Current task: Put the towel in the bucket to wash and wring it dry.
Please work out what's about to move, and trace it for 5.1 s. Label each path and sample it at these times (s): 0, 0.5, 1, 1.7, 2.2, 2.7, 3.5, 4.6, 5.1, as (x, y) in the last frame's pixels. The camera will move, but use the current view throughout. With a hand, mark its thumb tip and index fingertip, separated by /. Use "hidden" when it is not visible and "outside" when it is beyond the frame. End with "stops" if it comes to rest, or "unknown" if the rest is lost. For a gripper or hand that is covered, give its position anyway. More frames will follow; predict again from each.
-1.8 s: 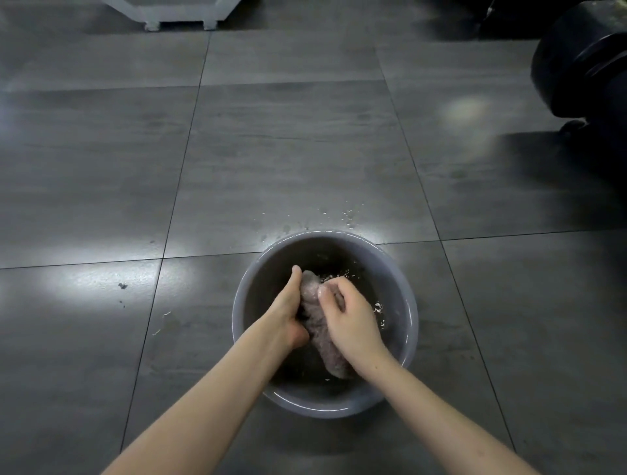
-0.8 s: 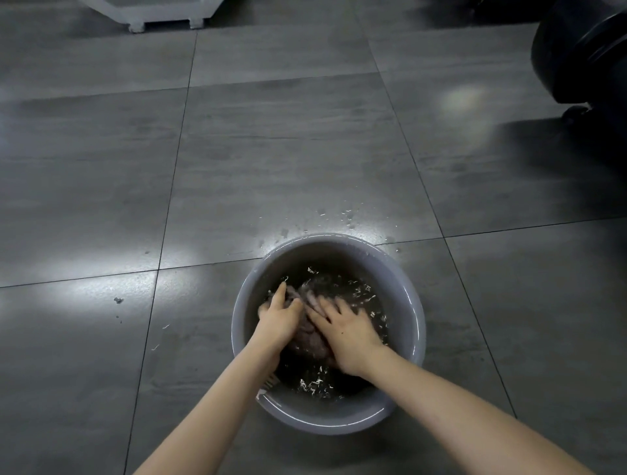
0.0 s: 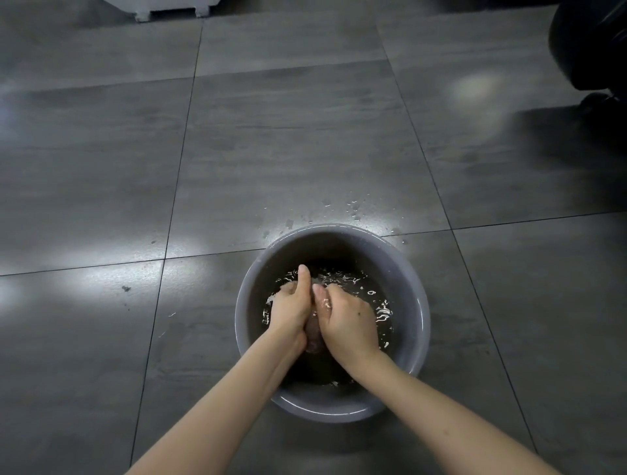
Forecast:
gray-pink towel: (312, 318) (314, 322) (343, 286) (310, 292) (316, 293) (320, 297) (321, 296) (317, 291) (320, 300)
left hand: (304, 264)/(317, 289) (307, 298)/(287, 273) (336, 309)/(329, 250) (335, 253)/(315, 253) (333, 266)/(314, 250) (313, 243)/(324, 233) (321, 258)/(320, 241) (310, 255)/(323, 256) (300, 257)/(297, 233)
right hand: (315, 285)/(322, 303) (328, 323)/(330, 287) (332, 266)/(334, 257) (345, 257)/(301, 266) (358, 250)/(306, 271) (337, 253)/(317, 239) (345, 238)/(314, 241) (337, 269)/(318, 284) (349, 252)/(308, 265)

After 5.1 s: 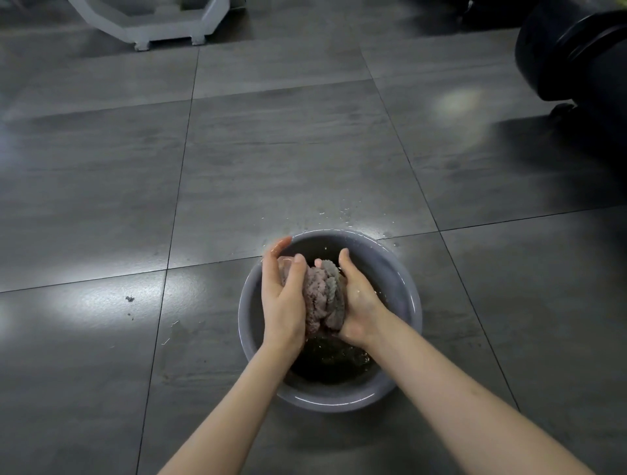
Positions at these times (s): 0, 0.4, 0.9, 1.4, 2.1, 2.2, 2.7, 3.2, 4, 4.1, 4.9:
gray-pink towel: (318, 296) (323, 309) (325, 291) (312, 292) (323, 281) (324, 279) (316, 287) (317, 286) (327, 158) (335, 34) hidden
left hand: (299, 255)/(296, 234) (333, 261)/(324, 239) (315, 260)/(321, 238) (304, 243)/(312, 231) (314, 240)/(333, 242) (317, 232)/(337, 236) (301, 249)/(327, 276) (297, 262)/(311, 283) (275, 137)/(308, 132) (254, 13)/outside unknown
right hand: (344, 251)/(306, 266) (342, 259)/(307, 278) (345, 267)/(319, 283) (294, 333)/(302, 270) (334, 243)/(307, 267) (337, 250)/(307, 271) (337, 266)/(315, 276) (329, 270)/(322, 291) (380, 175)/(364, 172) (432, 45)/(390, 49) unknown

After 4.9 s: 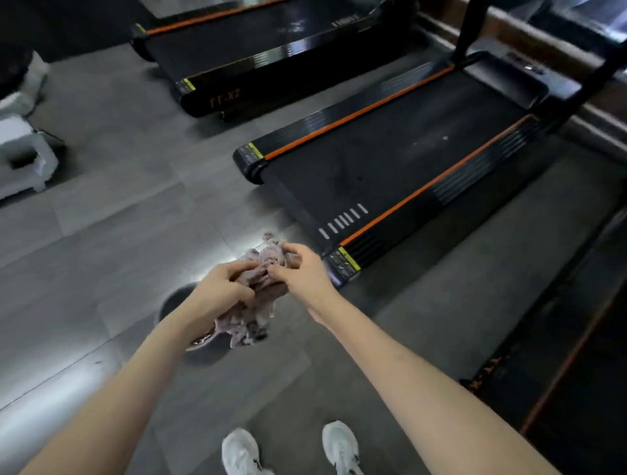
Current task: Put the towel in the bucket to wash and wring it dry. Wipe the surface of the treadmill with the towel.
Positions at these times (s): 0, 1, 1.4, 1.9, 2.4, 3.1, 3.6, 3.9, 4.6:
gray-pink towel: (255, 292) outside outside outside outside outside outside outside outside
left hand: (249, 305)/(269, 269) outside outside outside outside outside outside outside outside
right hand: (268, 269)/(276, 248) outside outside outside outside outside outside outside outside

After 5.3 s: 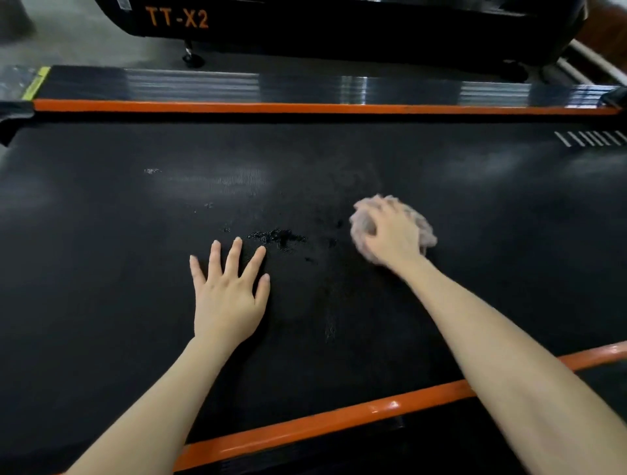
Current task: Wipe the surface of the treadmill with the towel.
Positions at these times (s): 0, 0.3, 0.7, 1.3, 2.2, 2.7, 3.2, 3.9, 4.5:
gray-pink towel: (390, 230) (391, 224) (346, 213) (306, 220) (336, 177) (369, 165) (342, 139) (309, 227) (307, 300)
left hand: (265, 274)/(260, 245) (253, 258)/(247, 236) (233, 226)/(229, 206) (230, 227)/(228, 205) (230, 225)/(230, 204) (222, 194)/(217, 174) (221, 194)/(216, 172) (180, 279)/(169, 254) (178, 291)/(172, 262)
right hand: (358, 229)/(354, 208) (350, 224)/(371, 190) (313, 213)/(315, 193) (289, 245)/(267, 219) (310, 183)/(312, 158) (343, 156)/(358, 147) (318, 132)/(322, 127) (283, 231)/(275, 206) (273, 314)/(270, 277)

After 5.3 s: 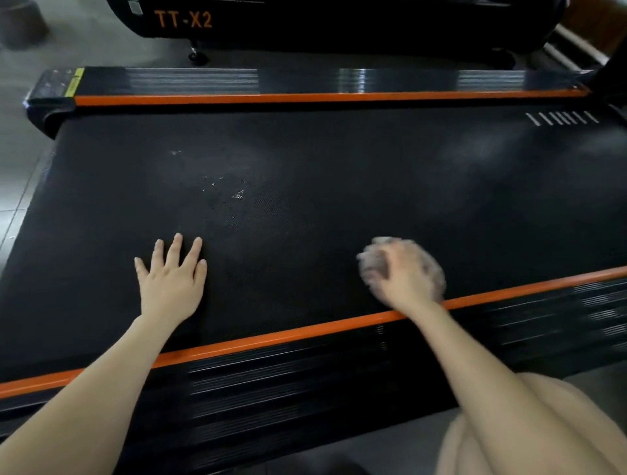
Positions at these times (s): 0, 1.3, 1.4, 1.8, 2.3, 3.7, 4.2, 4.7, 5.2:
gray-pink towel: (401, 272) (245, 241) (243, 253) (236, 253) (276, 203) (213, 125) (200, 181) (282, 242) (339, 275)
left hand: (201, 261)/(195, 238) (160, 237)/(152, 217) (159, 238)/(150, 219) (159, 238)/(151, 216) (149, 209)/(145, 195) (151, 198)/(151, 188) (145, 203)/(146, 187) (97, 244)/(101, 237) (144, 282)/(139, 260)
right hand: (376, 270)/(382, 243) (215, 265)/(206, 231) (228, 291)/(206, 263) (218, 279)/(193, 237) (251, 203)/(257, 180) (195, 127)/(193, 112) (184, 190)/(167, 169) (253, 245)/(254, 218) (319, 277)/(317, 243)

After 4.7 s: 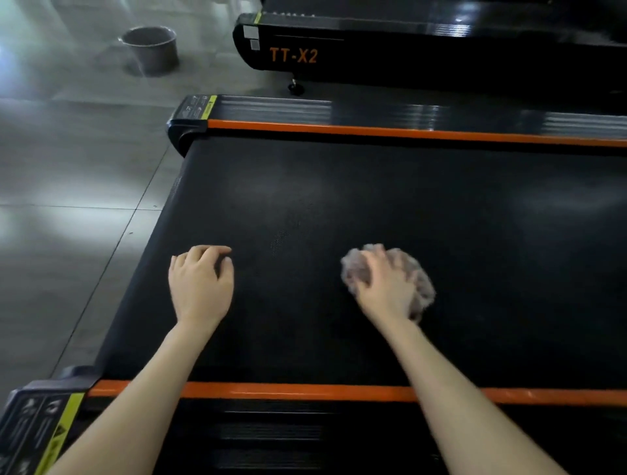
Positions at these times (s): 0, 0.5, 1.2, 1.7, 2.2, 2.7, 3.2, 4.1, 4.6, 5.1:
gray-pink towel: (387, 281) (451, 329) (467, 321) (397, 277) (352, 274) (279, 284) (276, 253) (264, 231) (266, 216) (310, 211)
left hand: (223, 259)/(225, 252) (251, 300)/(248, 277) (274, 296)/(267, 274) (244, 290)/(241, 270) (197, 270)/(201, 248) (195, 261)/(203, 237) (195, 262)/(204, 239) (213, 217)/(213, 198) stops
right hand: (356, 279)/(360, 251) (426, 327)/(427, 289) (438, 308)/(440, 272) (372, 275)/(371, 240) (331, 275)/(328, 245) (263, 285)/(270, 244) (254, 251)/(267, 220) (242, 240)/(244, 206) (253, 230)/(247, 202) (292, 213)/(295, 187)

